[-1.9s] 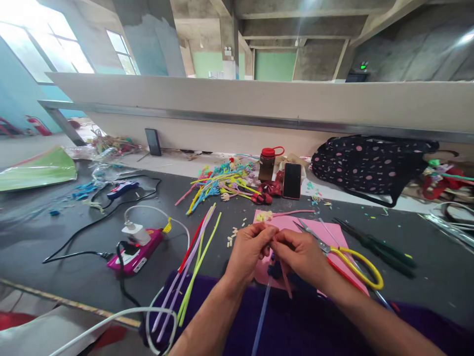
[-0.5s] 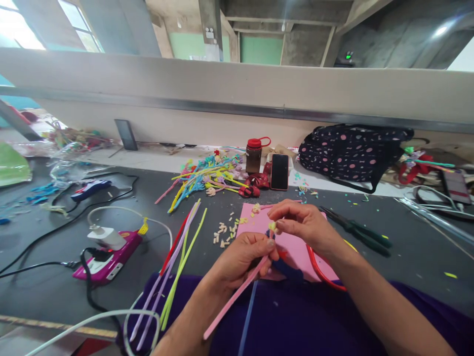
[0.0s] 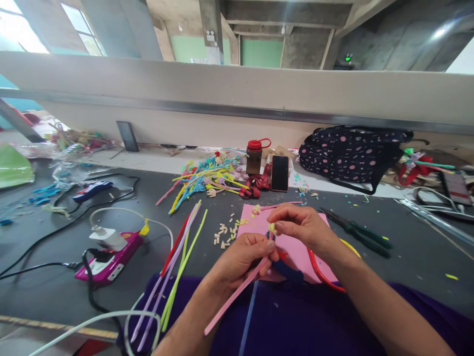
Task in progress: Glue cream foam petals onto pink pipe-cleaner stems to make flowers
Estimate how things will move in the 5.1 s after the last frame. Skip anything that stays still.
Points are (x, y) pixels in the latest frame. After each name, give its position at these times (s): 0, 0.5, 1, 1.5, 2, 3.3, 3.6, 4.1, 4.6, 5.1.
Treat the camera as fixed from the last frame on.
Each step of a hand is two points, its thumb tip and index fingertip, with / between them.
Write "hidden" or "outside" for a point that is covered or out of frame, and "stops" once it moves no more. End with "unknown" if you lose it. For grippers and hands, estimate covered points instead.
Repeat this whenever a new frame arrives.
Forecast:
pink pipe-cleaner stem with cream flower: (242, 286) (243, 285) (259, 277) (258, 274) (263, 269) (258, 273) (258, 272) (250, 274) (254, 272) (255, 262)
left hand: (277, 243)/(278, 262) (278, 245)/(279, 262) (267, 233)/(275, 249) (266, 235)/(272, 248) (275, 244)/(277, 256) (279, 246)/(280, 257) (274, 249)/(273, 259) (265, 255)/(267, 256) (267, 242)/(262, 249) (259, 230)/(254, 236)
right hand: (275, 228)/(270, 225) (275, 227)/(271, 227) (286, 207)/(274, 208) (277, 218)/(271, 217) (278, 228)/(273, 222) (275, 229)/(273, 229) (289, 207)/(273, 213) (284, 214)/(269, 218) (275, 224)/(263, 220) (255, 242)/(257, 248)

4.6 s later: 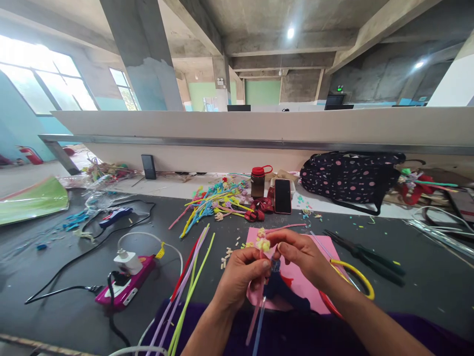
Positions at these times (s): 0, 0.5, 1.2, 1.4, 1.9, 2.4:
pink pipe-cleaner stem with cream flower: (260, 292) (262, 283) (274, 287) (270, 292) (258, 274) (247, 294)
left hand: (271, 262)/(267, 270) (264, 251)/(260, 257) (261, 246)/(265, 248) (260, 246)/(265, 248) (248, 238)/(251, 242) (248, 240)/(254, 243)
right hand: (278, 245)/(267, 241) (261, 263)/(263, 269) (265, 254)/(270, 259) (267, 250)/(269, 254) (274, 249)/(274, 254) (285, 301)/(290, 289)

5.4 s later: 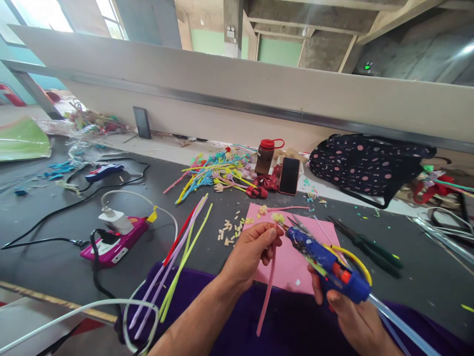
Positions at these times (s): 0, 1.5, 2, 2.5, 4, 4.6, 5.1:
pink pipe-cleaner stem with cream flower: (270, 275) (270, 273) (269, 273) (263, 265) (211, 257) (196, 256) (197, 255)
blue hot glue gun: (326, 262) (326, 264) (325, 263) hidden (280, 269) (283, 274) (283, 274)
left hand: (278, 229)/(282, 236) (277, 228)/(281, 236) (277, 229)/(281, 235) (268, 222)/(270, 227) (222, 205)/(225, 208) (201, 202)/(205, 204) (203, 202)/(208, 203)

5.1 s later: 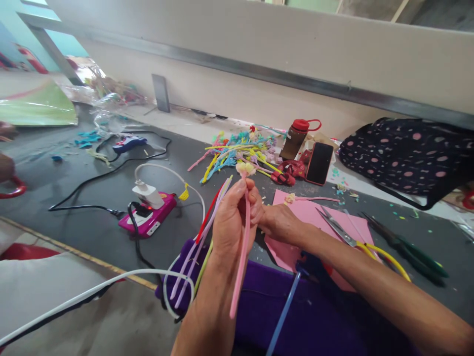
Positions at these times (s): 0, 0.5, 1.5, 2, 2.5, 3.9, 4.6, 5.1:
pink pipe-cleaner stem with cream flower: (245, 240) (251, 244) (317, 265) (325, 270) (326, 271) (322, 267) stops
left hand: (249, 182)/(253, 184) (258, 185)/(262, 186) (310, 208)/(308, 217) (312, 209)/(307, 223) (311, 209)/(307, 223) (308, 209)/(305, 223) (311, 212)/(308, 224) (309, 208)/(304, 222)
right hand: (260, 224)/(255, 226) (264, 219)/(262, 224) (319, 221)/(317, 232) (322, 218)/(319, 228) (317, 215)/(317, 218) (314, 215)/(316, 217) (316, 217)/(317, 219) (313, 215)/(314, 216)

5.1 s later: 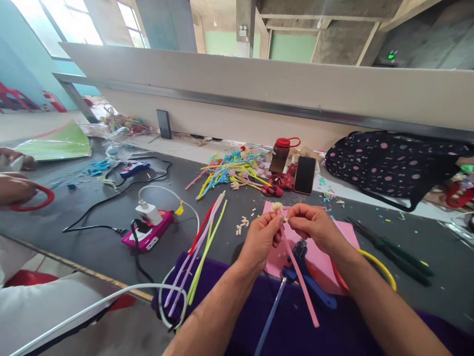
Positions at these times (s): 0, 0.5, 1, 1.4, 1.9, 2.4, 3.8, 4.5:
pink pipe-cleaner stem with cream flower: (296, 267) (297, 270) (296, 271) (296, 270) (296, 267) (296, 267) (257, 265) (255, 266)
left hand: (283, 215)/(282, 228) (285, 216)/(286, 228) (287, 217)/(285, 229) (285, 216)/(285, 228) (283, 215)/(282, 228) (285, 216)/(287, 227) (292, 229)/(295, 240) (293, 231)/(295, 242)
right hand: (289, 221)/(290, 222) (290, 224)/(290, 224) (291, 224)/(292, 226) (290, 222)/(291, 225) (290, 221)/(285, 223) (296, 217)/(294, 219) (305, 220)/(300, 226) (306, 222)/(301, 230)

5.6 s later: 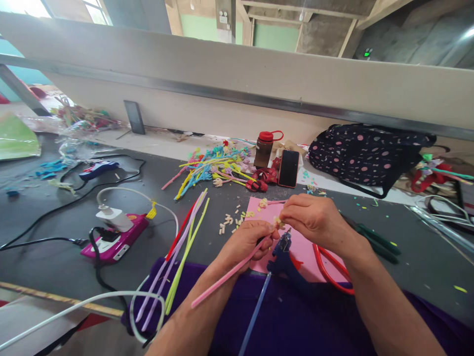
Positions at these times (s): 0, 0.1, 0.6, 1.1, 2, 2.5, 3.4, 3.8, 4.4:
left hand: (274, 228)/(277, 239) (273, 227)/(277, 238) (271, 222)/(275, 234) (272, 222)/(275, 235) (272, 222)/(275, 235) (272, 221)/(275, 233) (267, 215)/(270, 225) (263, 213)/(264, 225) (263, 214)/(260, 228)
right hand: (286, 217)/(282, 225) (286, 217)/(281, 224) (292, 212)/(281, 208) (287, 216)/(280, 217) (290, 214)/(280, 216) (304, 206)/(298, 202) (282, 217)/(274, 214) (275, 222)/(267, 221) (268, 232)/(261, 231)

